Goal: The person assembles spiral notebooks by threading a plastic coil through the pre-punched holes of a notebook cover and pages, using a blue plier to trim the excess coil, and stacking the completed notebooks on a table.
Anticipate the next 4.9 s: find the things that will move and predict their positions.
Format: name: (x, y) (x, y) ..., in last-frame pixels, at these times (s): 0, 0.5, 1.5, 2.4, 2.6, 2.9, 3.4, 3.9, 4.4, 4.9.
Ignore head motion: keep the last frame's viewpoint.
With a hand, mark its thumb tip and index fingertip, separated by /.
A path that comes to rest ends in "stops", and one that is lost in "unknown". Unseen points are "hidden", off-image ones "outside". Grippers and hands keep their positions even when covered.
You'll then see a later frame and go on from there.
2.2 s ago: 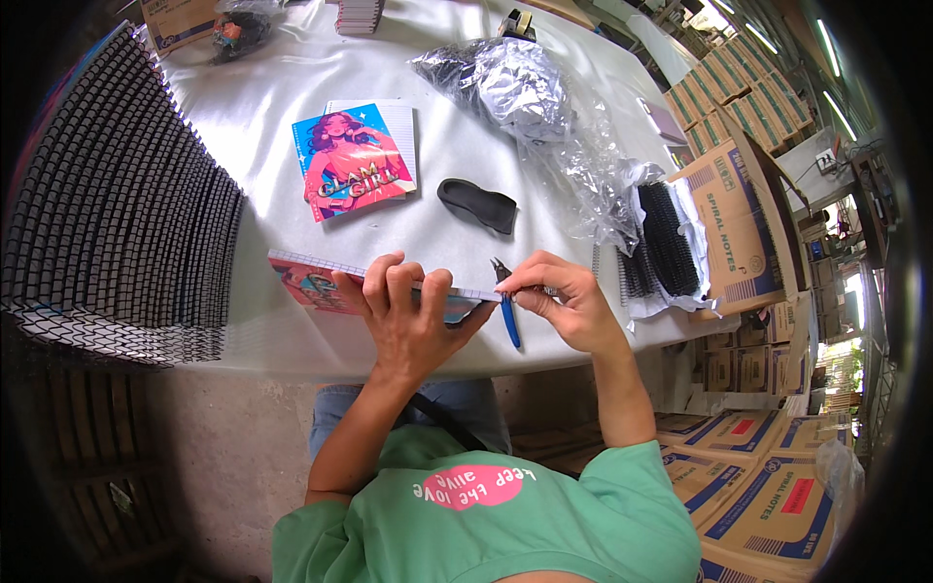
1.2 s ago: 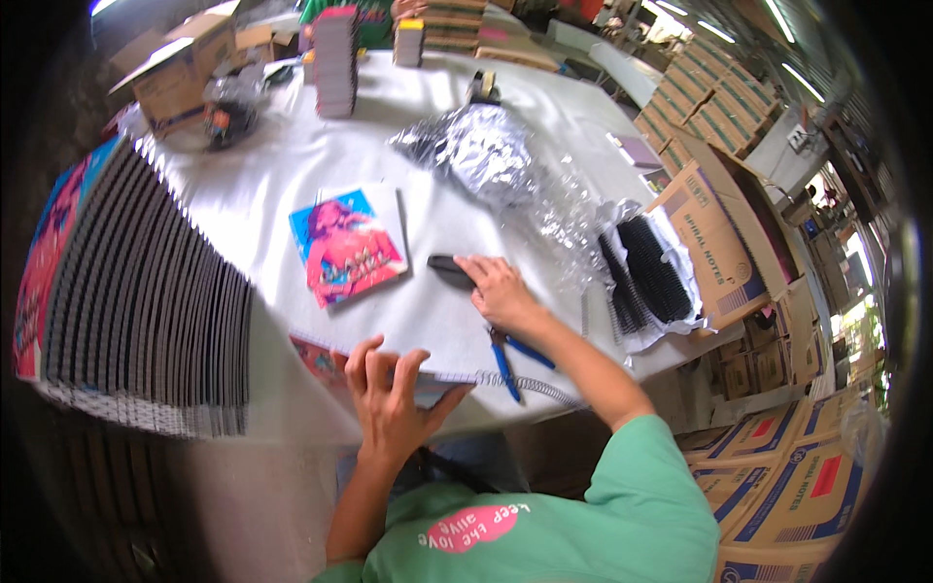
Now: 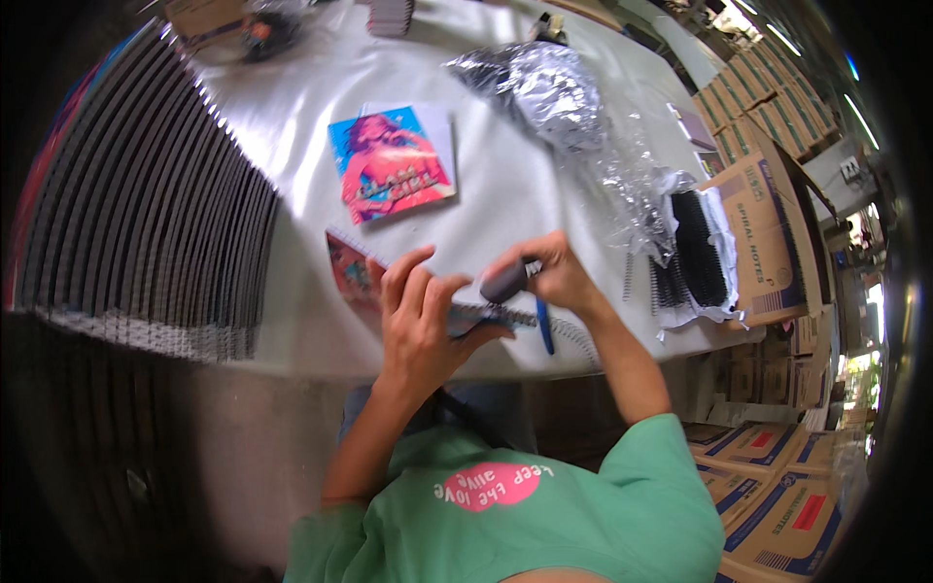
Glam Girl notebook: (391, 291) (392, 284) (437, 300) (446, 299) (449, 300) (446, 299) (441, 254) (366, 244) (391, 225) (470, 247)
black rubber pad: (506, 281) (524, 269) (438, 250) (401, 235) (387, 238) (400, 215) (479, 196) stops
blue pliers: (544, 321) (544, 321) (544, 321) (544, 321) (544, 321) (544, 321) (533, 315) (408, 370) (444, 335) (546, 311)
black spiral coil: (547, 324) (564, 309) (523, 297) (488, 285) (480, 286) (463, 280) (456, 231) (412, 207) (398, 205) (500, 202)
left hand: (499, 328)/(461, 279) (499, 321)/(454, 246) (447, 311)/(378, 277) (418, 298)/(328, 248) (419, 295)/(330, 251) (411, 285)/(330, 248) (368, 268)/(353, 259) (361, 294)/(332, 280) (328, 284)/(293, 265) (221, 366)/(229, 295)
right hand: (507, 282)/(496, 271) (520, 286)/(512, 281) (457, 258)/(440, 250) (416, 244)/(397, 232) (410, 240)/(384, 232) (420, 218)/(404, 202) (536, 331)/(566, 296) (435, 373)/(422, 315) (452, 361)/(454, 295) (572, 254)/(589, 203)

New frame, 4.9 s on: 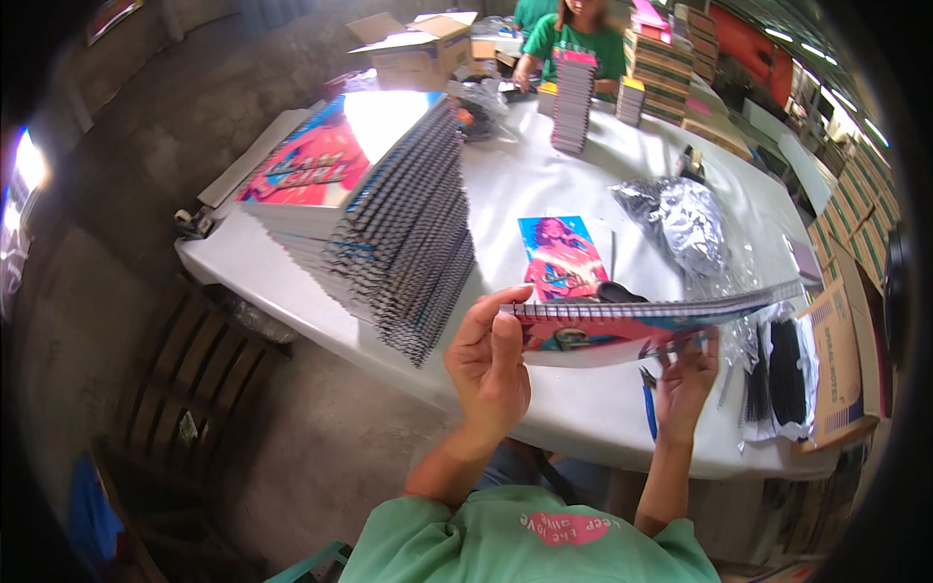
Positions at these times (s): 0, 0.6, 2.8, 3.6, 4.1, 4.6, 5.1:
Glam Girl notebook: (620, 328) (543, 28) (349, 136) stops
Glam Girl notebook: (563, 258) (563, 258) (602, 248) (546, 375) (546, 380) stops
black spiral coil: (641, 308) hidden (345, 185) hidden hidden hidden hidden
left hand: (487, 322)/(505, 288) (196, 187)/(196, 165) (582, 274)/(544, 241) (540, 379)/(531, 351) (623, 386)/(626, 359) (644, 404)/(635, 364) (644, 402)/(641, 373)
right hand: (685, 343)/(702, 312) outside (619, 243)/(625, 238) (591, 403)/(596, 385) (608, 426)/(619, 382) (735, 335)/(747, 320) (678, 411)/(677, 391)

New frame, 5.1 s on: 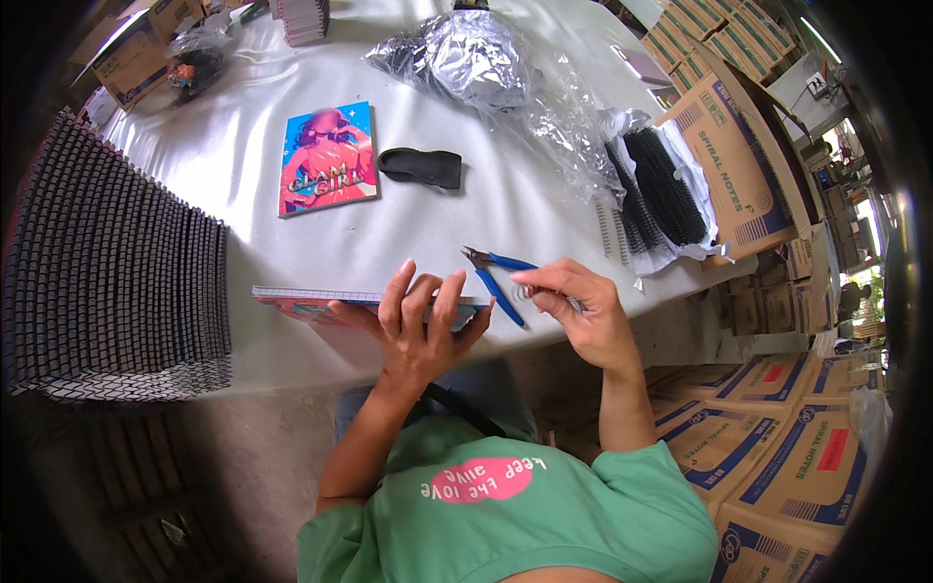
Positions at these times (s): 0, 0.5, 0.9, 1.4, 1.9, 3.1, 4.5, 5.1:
Glam Girl notebook: (367, 309) (370, 302) (375, 301) (363, 303) (358, 304) (381, 312) (401, 305) (386, 291)
black rubber pad: (420, 168) (420, 168) (420, 168) (420, 168) (492, 278) (414, 298) (347, 315) (461, 194)
black spiral coil: (548, 299) (529, 286) (528, 299) (526, 334) (534, 308) (513, 322) (417, 299) (386, 263)
left hand: (485, 299)/(458, 273) (479, 300)/(465, 268) (473, 294)/(443, 259) (458, 324)/(420, 301) (467, 313)/(413, 309) (386, 292)/(324, 289) (376, 293)/(289, 251) (312, 267)/(307, 270)
right hand: (534, 299)/(520, 278) (508, 295)/(495, 281) (507, 304)/(497, 256) (444, 185)/(419, 155) (493, 274)/(479, 268) (424, 294)/(403, 284) (341, 284)/(318, 280) (500, 235)/(521, 180)

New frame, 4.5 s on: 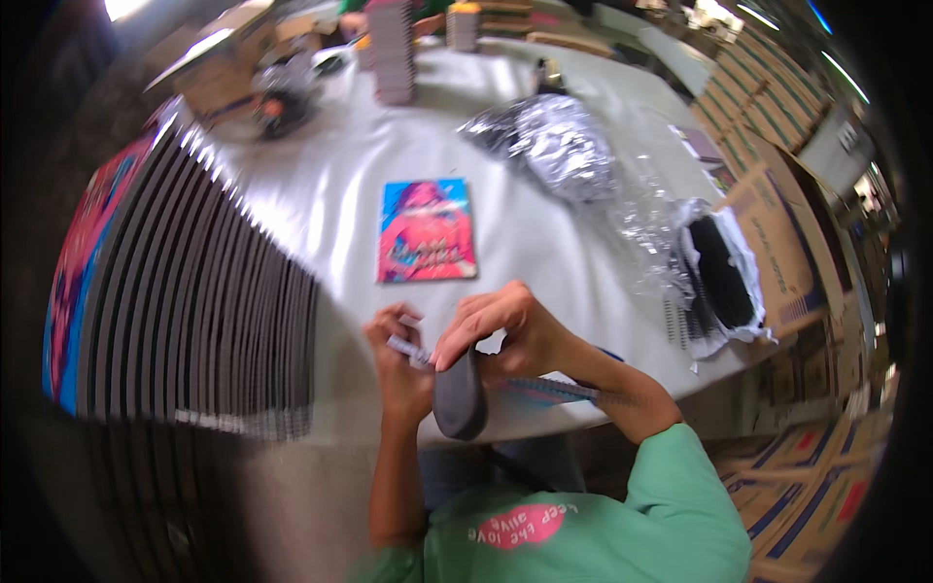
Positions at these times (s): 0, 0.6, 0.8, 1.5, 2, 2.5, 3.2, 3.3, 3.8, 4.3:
Glam Girl notebook: (496, 382) (493, 367) (485, 324) (465, 305) (514, 366) hidden (74, 284) stops
Glam Girl notebook: (426, 229) (426, 229) (426, 229) (426, 229) (426, 229) (426, 229) (426, 229) (449, 226) (416, 231) (431, 243)
black rubber pad: (459, 391) (548, 281) stops
blue pliers: (608, 356) (608, 356) (577, 368) (513, 436) (592, 358) (601, 373) stops
black spiral coil: (532, 383) (499, 347) (479, 321) (487, 307) (525, 342) hidden hidden hidden hidden hidden
left hand: (480, 371)/(398, 323) (426, 343)/(419, 344) (437, 352)/(425, 339) (452, 373)/(447, 364) (352, 422)/(348, 390) unknown
right hand: (461, 364)/(446, 360) (580, 320)/(603, 271) (576, 382)/(590, 348) (514, 459)/(489, 409) (565, 361)/(582, 321) unknown

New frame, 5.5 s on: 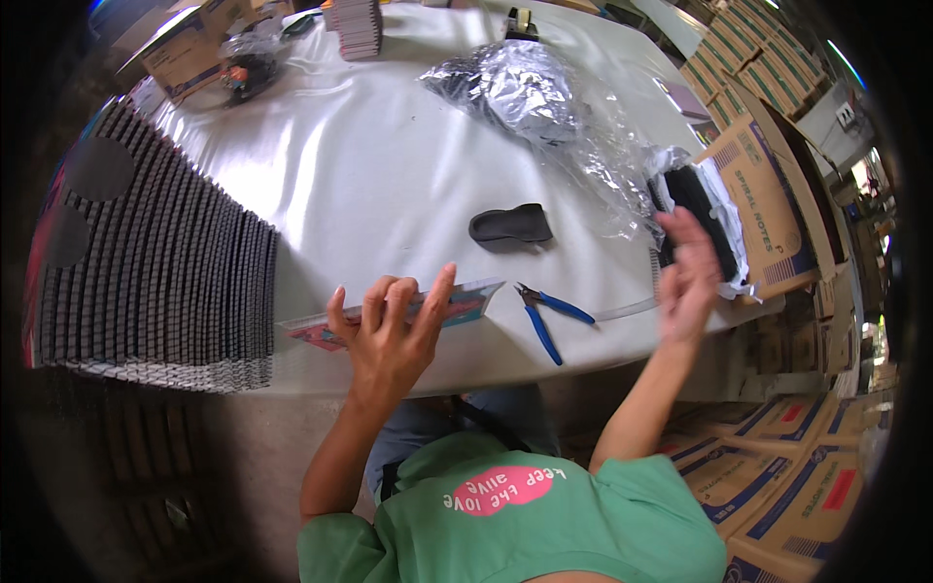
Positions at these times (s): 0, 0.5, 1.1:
Glam Girl notebook: (394, 318) (469, 325) (413, 320)
left hand: (432, 303)/(445, 270) (433, 321)/(417, 272) (357, 321)/(323, 301)
right hand: (690, 245)/(679, 213) (489, 327)/(515, 257) (492, 339)/(480, 279)

